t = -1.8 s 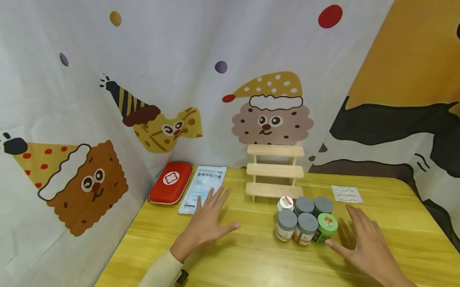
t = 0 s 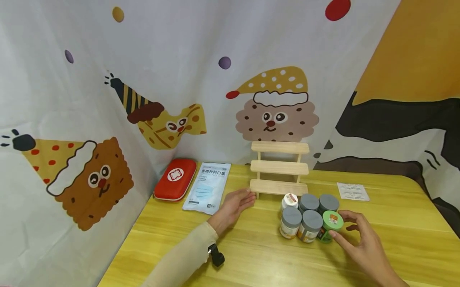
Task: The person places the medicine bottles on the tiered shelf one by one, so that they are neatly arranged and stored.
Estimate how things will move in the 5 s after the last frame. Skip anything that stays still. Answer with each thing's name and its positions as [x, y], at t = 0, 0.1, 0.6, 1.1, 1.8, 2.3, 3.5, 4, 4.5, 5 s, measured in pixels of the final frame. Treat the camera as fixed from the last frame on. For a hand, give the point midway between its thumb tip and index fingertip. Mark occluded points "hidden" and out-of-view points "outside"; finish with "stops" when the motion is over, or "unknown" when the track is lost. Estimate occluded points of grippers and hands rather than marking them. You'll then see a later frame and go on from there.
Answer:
green bottle: [330, 226] [330, 226] [332, 226] [344, 219] [334, 183] [308, 165] [266, 140] [261, 134] stops
right hand: [336, 223] [336, 223] [340, 225] [352, 215] [343, 180] [315, 161] [269, 133] [265, 126] stops

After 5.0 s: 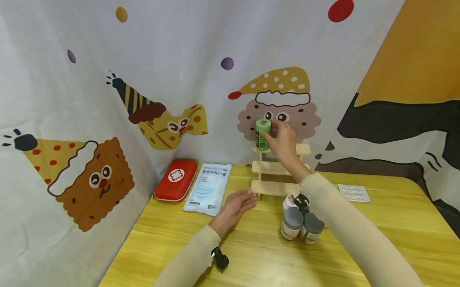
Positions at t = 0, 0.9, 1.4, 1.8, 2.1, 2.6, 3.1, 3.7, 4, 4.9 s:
gray-capped medicine bottle: [311, 229] [311, 229] [311, 229] [311, 229] [311, 229] [312, 228] [312, 227] [313, 228] [316, 226] [319, 202]
right hand: [268, 127] [286, 148] [302, 172] [310, 188] [314, 204] [318, 221] [316, 224] [317, 224] [321, 222] [325, 196]

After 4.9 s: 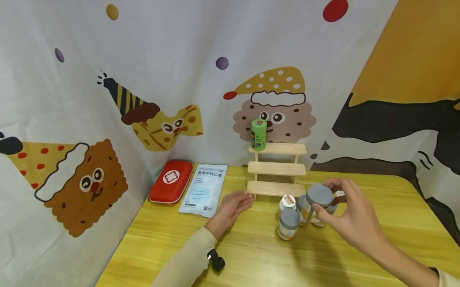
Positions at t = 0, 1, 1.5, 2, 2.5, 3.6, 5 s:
gray-capped medicine bottle: [315, 203] [298, 150] [287, 139] [280, 136] stops
right hand: [321, 197] [304, 141] [292, 129] [285, 127] [282, 126] [290, 132] [301, 205]

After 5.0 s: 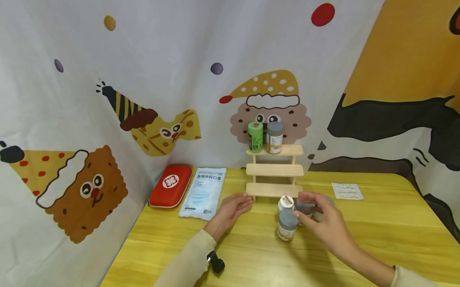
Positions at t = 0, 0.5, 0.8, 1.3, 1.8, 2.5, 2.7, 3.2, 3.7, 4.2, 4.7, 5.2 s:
gray-capped medicine bottle: [287, 225] [287, 225] [287, 225] [287, 225] [287, 227] [290, 226] [293, 220] [305, 191] [305, 162] [302, 141] [295, 138] [295, 136]
right hand: [298, 204] [295, 219] [294, 221] [291, 220] [290, 222] [294, 221] [297, 215] [311, 185] [311, 154] [307, 135] [300, 129] [300, 126]

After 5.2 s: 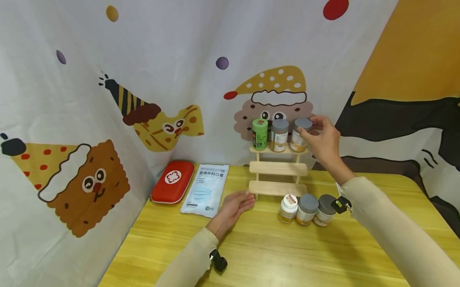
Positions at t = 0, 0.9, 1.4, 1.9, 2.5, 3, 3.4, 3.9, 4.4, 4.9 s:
gray-capped medicine bottle: [325, 210] [325, 210] [325, 210] [325, 210] [327, 214] [326, 213] [327, 209] [328, 193] [314, 174] [289, 164]
right hand: [307, 124] [315, 132] [321, 150] [327, 175] [327, 201] [329, 204] [330, 200] [331, 184] [320, 166] [293, 155]

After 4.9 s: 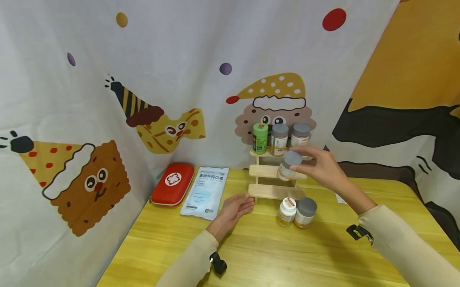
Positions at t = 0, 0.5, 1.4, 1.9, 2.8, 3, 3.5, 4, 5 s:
gray-capped medicine bottle: [290, 166] [270, 161] [259, 160] stops
right hand: [292, 158] [272, 153] [261, 152] [262, 152] [274, 159] [280, 164] [294, 184] [305, 199] [306, 206]

